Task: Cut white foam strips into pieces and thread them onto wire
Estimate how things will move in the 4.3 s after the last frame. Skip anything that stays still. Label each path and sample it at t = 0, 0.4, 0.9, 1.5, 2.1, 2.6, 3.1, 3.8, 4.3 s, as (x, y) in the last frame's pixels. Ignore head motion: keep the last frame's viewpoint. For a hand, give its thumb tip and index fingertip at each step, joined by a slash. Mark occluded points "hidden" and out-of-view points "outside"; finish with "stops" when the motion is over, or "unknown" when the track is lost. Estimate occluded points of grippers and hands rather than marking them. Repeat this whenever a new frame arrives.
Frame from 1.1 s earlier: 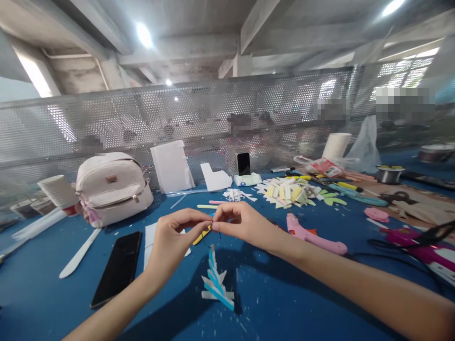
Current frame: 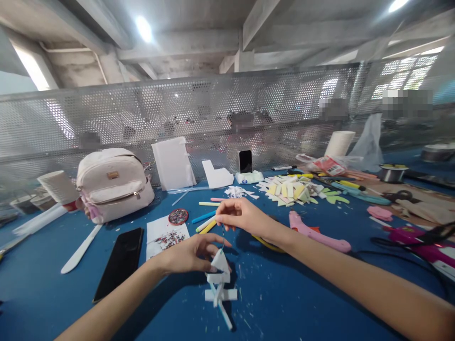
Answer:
blue and white foam fish threaded on wire: (220, 282) (215, 271) (213, 274) (214, 272) (224, 268) (217, 268) (217, 269) (208, 268) (208, 268)
left hand: (222, 274)/(232, 252) (213, 249)/(214, 251) (208, 236)/(213, 233) (208, 253)/(218, 258) (210, 242)/(222, 246) (212, 236)/(215, 239) (209, 227)/(207, 233) (205, 219)/(204, 225) (204, 216)/(201, 221)
right hand: (213, 219)/(217, 222) (220, 206)/(224, 210) (216, 210)/(221, 214) (216, 213)/(221, 217) (216, 210)/(222, 214) (217, 210)/(221, 215) (217, 211)/(220, 216) (214, 239)/(217, 238) (215, 246)/(217, 247)

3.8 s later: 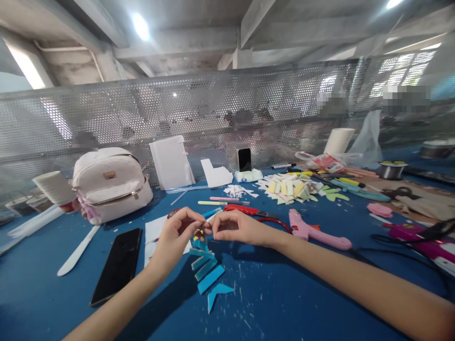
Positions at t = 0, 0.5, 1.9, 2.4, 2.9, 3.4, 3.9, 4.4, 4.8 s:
blue and white foam fish threaded on wire: (207, 269) (207, 269) (212, 271) (212, 271) (212, 271) (216, 272) stops
left hand: (203, 219)/(202, 225) (203, 215)/(199, 221) (219, 232)/(212, 236) (213, 227)/(209, 234) (214, 238)/(210, 240) (209, 235)/(213, 241) (215, 229)/(210, 234) (214, 227)/(209, 231) (214, 226)/(210, 231)
right hand: (213, 239)/(216, 238) (214, 246)/(216, 247) (212, 227)/(212, 230) (213, 227)/(217, 231) (212, 224)/(209, 225) (211, 239)/(211, 241) (209, 234)/(212, 235) (208, 230)/(215, 231) (211, 227)/(213, 230)

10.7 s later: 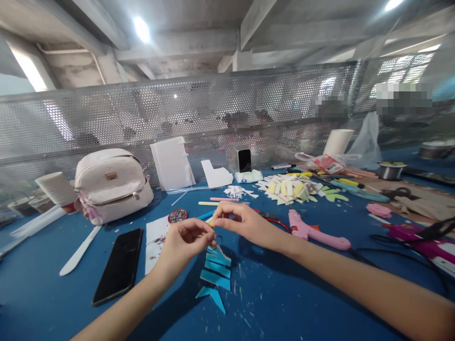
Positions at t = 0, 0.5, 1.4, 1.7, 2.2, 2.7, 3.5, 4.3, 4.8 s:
left hand: (220, 234)/(214, 236) (220, 235)/(218, 239) (222, 236)/(218, 241) (223, 235)/(218, 242) (221, 235)/(216, 240) (220, 234)/(214, 234) (216, 226)/(208, 225) (214, 238)/(214, 238) (215, 236)/(216, 237)
right hand: (211, 223)/(215, 229) (213, 239)/(217, 233) (217, 237)/(219, 235) (216, 241)/(219, 237) (214, 237)/(218, 236) (215, 235)/(216, 233) (218, 233)/(215, 238) (213, 231)/(213, 234) (210, 230)/(211, 234)

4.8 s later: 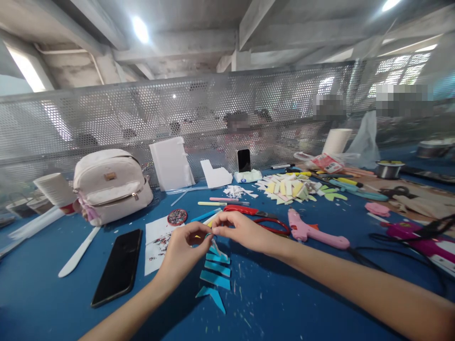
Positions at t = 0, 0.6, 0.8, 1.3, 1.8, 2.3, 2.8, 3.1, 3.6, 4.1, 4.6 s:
right hand: (210, 230)/(211, 235) (210, 229)/(211, 233) (213, 227)/(213, 233) (214, 224)/(216, 229) (214, 225)/(215, 230) (213, 228)/(214, 232) (213, 226)/(216, 228) (213, 225)/(216, 228) (212, 223)/(215, 226) (209, 226)/(212, 230) (207, 225)/(213, 231)

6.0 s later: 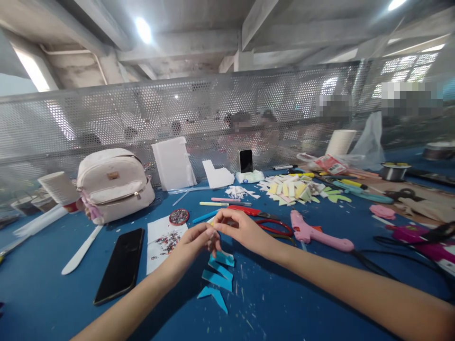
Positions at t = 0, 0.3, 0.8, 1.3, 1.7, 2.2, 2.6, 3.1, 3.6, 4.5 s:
blue and white foam fish threaded on wire: (218, 273) (219, 272) (218, 273) (219, 271) (219, 272) (212, 223) (263, 183) (289, 177) stops
left hand: (218, 228)/(220, 241) (218, 227)/(215, 238) (210, 235)/(208, 249) (209, 245)/(210, 250) (208, 242)/(210, 250) (212, 188)/(216, 194) (272, 146)/(271, 150) (320, 161)/(320, 156) unknown
right hand: (212, 224)/(216, 229) (213, 220)/(215, 227) (211, 240)/(212, 242) (212, 239)/(213, 243) (212, 237)/(213, 240) (224, 218)/(217, 225) (221, 224)/(218, 227) (220, 234)/(218, 235) (217, 232)/(218, 233) (211, 236)/(220, 258)

